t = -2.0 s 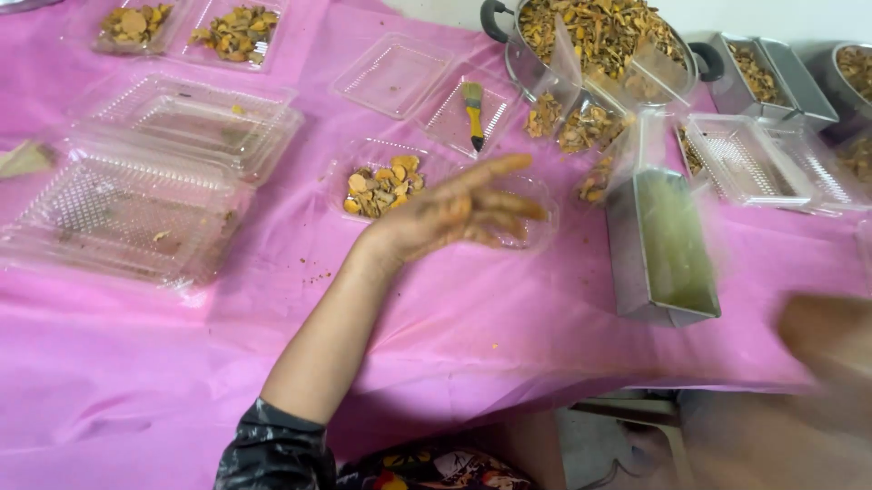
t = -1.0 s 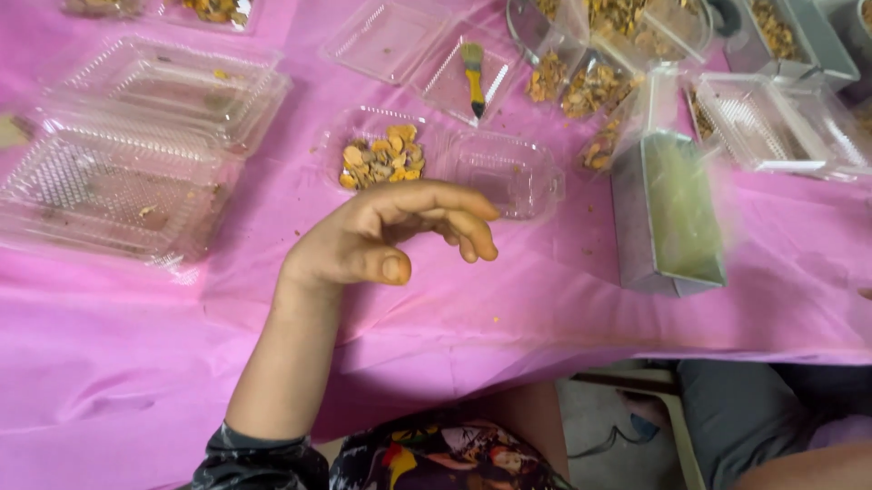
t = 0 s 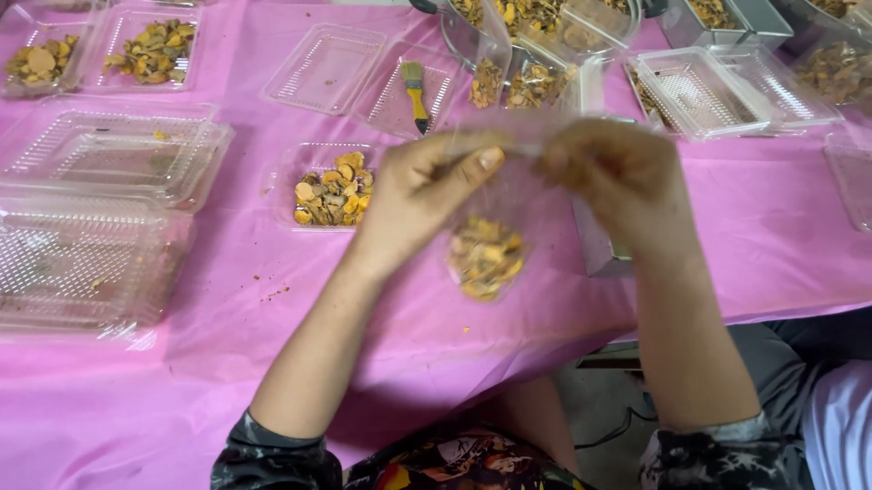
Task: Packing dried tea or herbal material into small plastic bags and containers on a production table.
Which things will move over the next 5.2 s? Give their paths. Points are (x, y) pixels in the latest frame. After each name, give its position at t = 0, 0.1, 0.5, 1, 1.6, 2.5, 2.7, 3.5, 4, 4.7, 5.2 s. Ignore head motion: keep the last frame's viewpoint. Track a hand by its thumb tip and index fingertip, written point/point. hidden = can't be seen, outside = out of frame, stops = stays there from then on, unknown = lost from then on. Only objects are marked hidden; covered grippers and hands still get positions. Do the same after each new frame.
filled zip bag of dried herbs: (488, 225) (524, 145) (526, 82) (502, 80) stops
small clear zip bag: hidden hidden hidden hidden (689, 147) (363, 183) (363, 177) (409, 213) (362, 198) (361, 187) (342, 119)
left hand: (490, 167)/(494, 135) (470, 153)/(448, 75) (424, 243)/(421, 225) (469, 241)/(461, 230) (472, 225)/(471, 179) (267, 128)/(411, 131) (303, 123)/(375, 120) (368, 185)/(382, 182) (335, 161)/(352, 142) (343, 167)/(357, 151) (338, 148)/(350, 126)
right hand: (557, 148)/(551, 159) (573, 74)/(576, 95) (562, 53)/(566, 77) (614, 190)/(656, 222) (721, 192)/(714, 209) (368, 115)/(358, 114) (374, 115)/(373, 113) (364, 160)/(368, 168) (358, 171)/(352, 170) (360, 171)/(359, 169) (364, 182)/(368, 177)

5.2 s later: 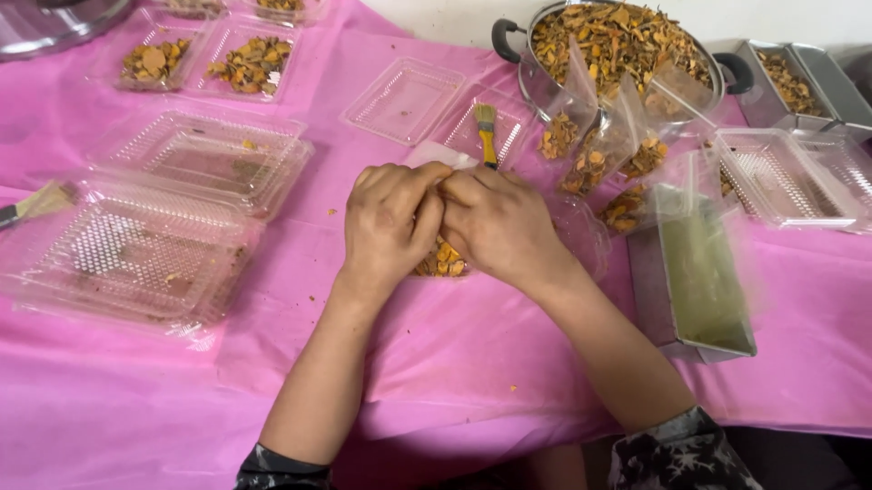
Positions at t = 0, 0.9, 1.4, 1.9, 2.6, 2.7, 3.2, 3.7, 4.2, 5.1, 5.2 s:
small clear zip bag: (436, 161) (437, 210) (358, 174) (377, 202) (401, 211) (401, 210) (359, 202) (374, 219) (403, 210) (438, 193) (439, 196)
left hand: (429, 189)/(446, 170) (464, 202)/(449, 159) (368, 152)/(358, 177) (408, 221)/(380, 172) (432, 232)/(415, 186) (436, 233)/(424, 192) (361, 179)/(390, 169) (391, 178)/(401, 197) (433, 234)/(408, 187) (458, 210)/(448, 187) (458, 212)/(454, 177)
right hand: (442, 221)/(447, 217) (463, 216)/(462, 211) (417, 255)/(414, 202) (436, 249)/(419, 223) (446, 213)/(437, 166) (453, 212)/(433, 175) (446, 224)/(428, 194) (414, 273)/(394, 229) (443, 203)/(433, 190) (470, 158)/(465, 134) (474, 152)/(464, 138)

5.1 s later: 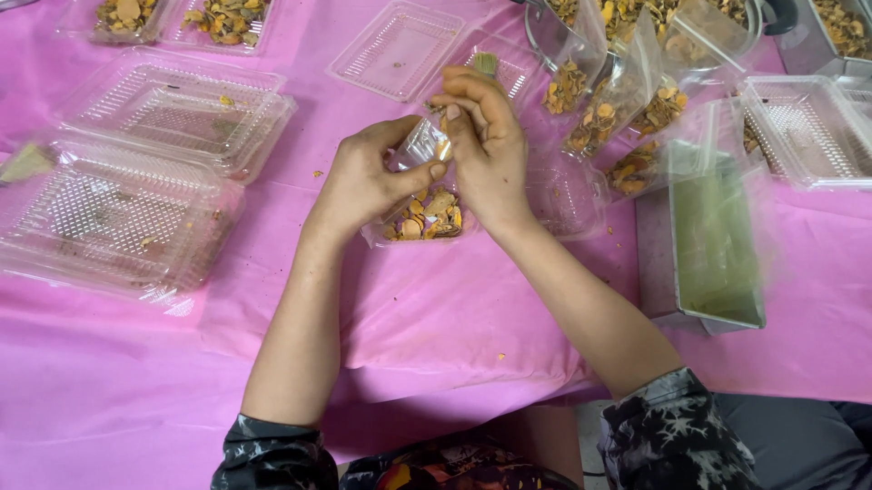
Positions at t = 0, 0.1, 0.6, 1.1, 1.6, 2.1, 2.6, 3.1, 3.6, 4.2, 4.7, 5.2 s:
small clear zip bag: (418, 152) (420, 155) (416, 148) (366, 155) (398, 147) (416, 161) (392, 130) (382, 131) (343, 129) (355, 135) (366, 162) (408, 159)
bunch of dried orange herb slices: (424, 216) (424, 216) (424, 216) (424, 216) (424, 216) (424, 216) (424, 216) (424, 216) (424, 216) (408, 223) (398, 213) (433, 123)
single dried herb piece: hidden hidden hidden (140, 153) (140, 153) (158, 114) (177, 72) hidden hidden hidden hidden hidden
left hand: (439, 170)/(430, 145) (439, 173)/(436, 135) (433, 163)/(424, 110) (345, 129)/(385, 90) (424, 133)/(385, 83) (433, 136)/(410, 106) (408, 124)/(385, 96) (394, 131)/(365, 74) (350, 108)/(336, 64) (377, 127)/(355, 71) (411, 188)/(392, 124) (431, 188)/(415, 110)
right hand: (450, 112)/(443, 85) (454, 105)/(441, 89) (468, 94)/(455, 82) (432, 204)/(406, 175) (462, 116)/(436, 75) (139, 171)/(126, 164) (207, 103)/(177, 70) (414, 96)/(406, 62) (435, 161)/(420, 117) (465, 227)/(411, 210) (443, 209)/(427, 193) (438, 126)/(449, 86)

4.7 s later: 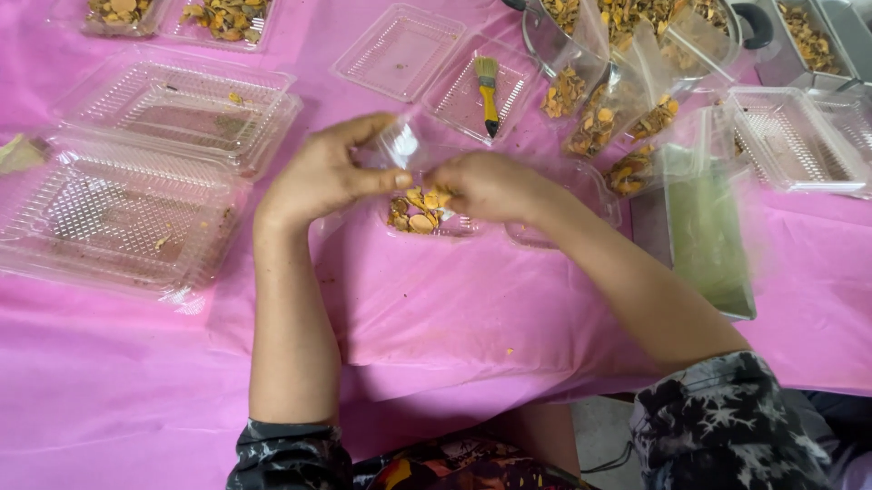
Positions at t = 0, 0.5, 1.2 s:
small clear zip bag: (381, 161) (421, 158) (422, 154)
bunch of dried orange herb slices: (422, 208) (479, 120) (449, 128)
left hand: (427, 186)/(406, 124) (444, 187)/(428, 111) (450, 178)/(430, 106)
right hand: (451, 208)/(435, 193) (453, 126)/(464, 89) (455, 120)/(446, 92)

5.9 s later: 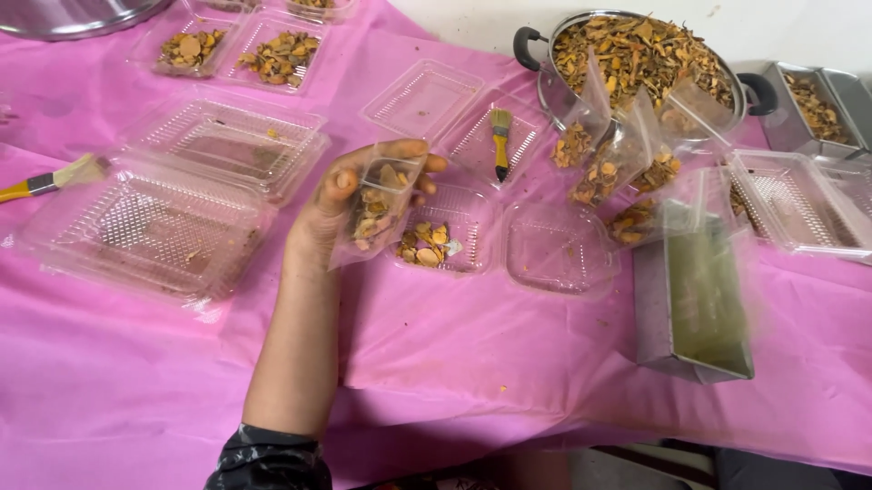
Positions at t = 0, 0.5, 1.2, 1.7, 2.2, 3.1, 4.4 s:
small clear zip bag: (377, 204) (372, 202) (358, 197) (373, 200) (385, 204) (417, 203) (429, 234)
bunch of dried orange herb slices: (379, 207) (370, 207) (357, 203) (371, 207) (382, 210) hidden (429, 236)
left hand: (345, 180)/(421, 149) (343, 176)/(418, 145) (326, 156)/(403, 132) (358, 172)/(426, 149) (382, 182)/(427, 155) (442, 236)/(440, 176) (416, 221)/(473, 187)

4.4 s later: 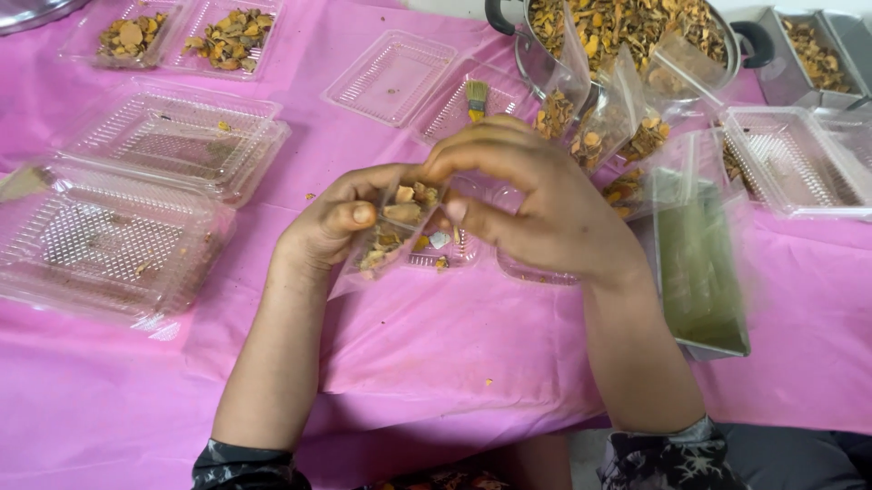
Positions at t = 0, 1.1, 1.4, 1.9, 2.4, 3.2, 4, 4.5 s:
small clear zip bag: (392, 229) (367, 233) (320, 194) (342, 198) (342, 201) (351, 210) (353, 210) (380, 230)
bunch of dried orange herb slices: (392, 231) (367, 241) (319, 205) (340, 207) (340, 211) (348, 218) (350, 217) (378, 237)
left hand: (372, 218)/(440, 173) (377, 204)/(423, 172) (289, 153)/(353, 123) (353, 150)/(398, 160) (352, 150)/(395, 170) (365, 165)/(407, 183) (369, 169)/(408, 186) (396, 204)/(438, 196)
right hand: (440, 206)/(424, 176) (408, 216)/(374, 170) (449, 205)/(433, 188) (389, 253)/(392, 231) (433, 226)/(429, 225) (448, 233)/(444, 234) (464, 232)/(457, 233) (426, 197)/(425, 173)

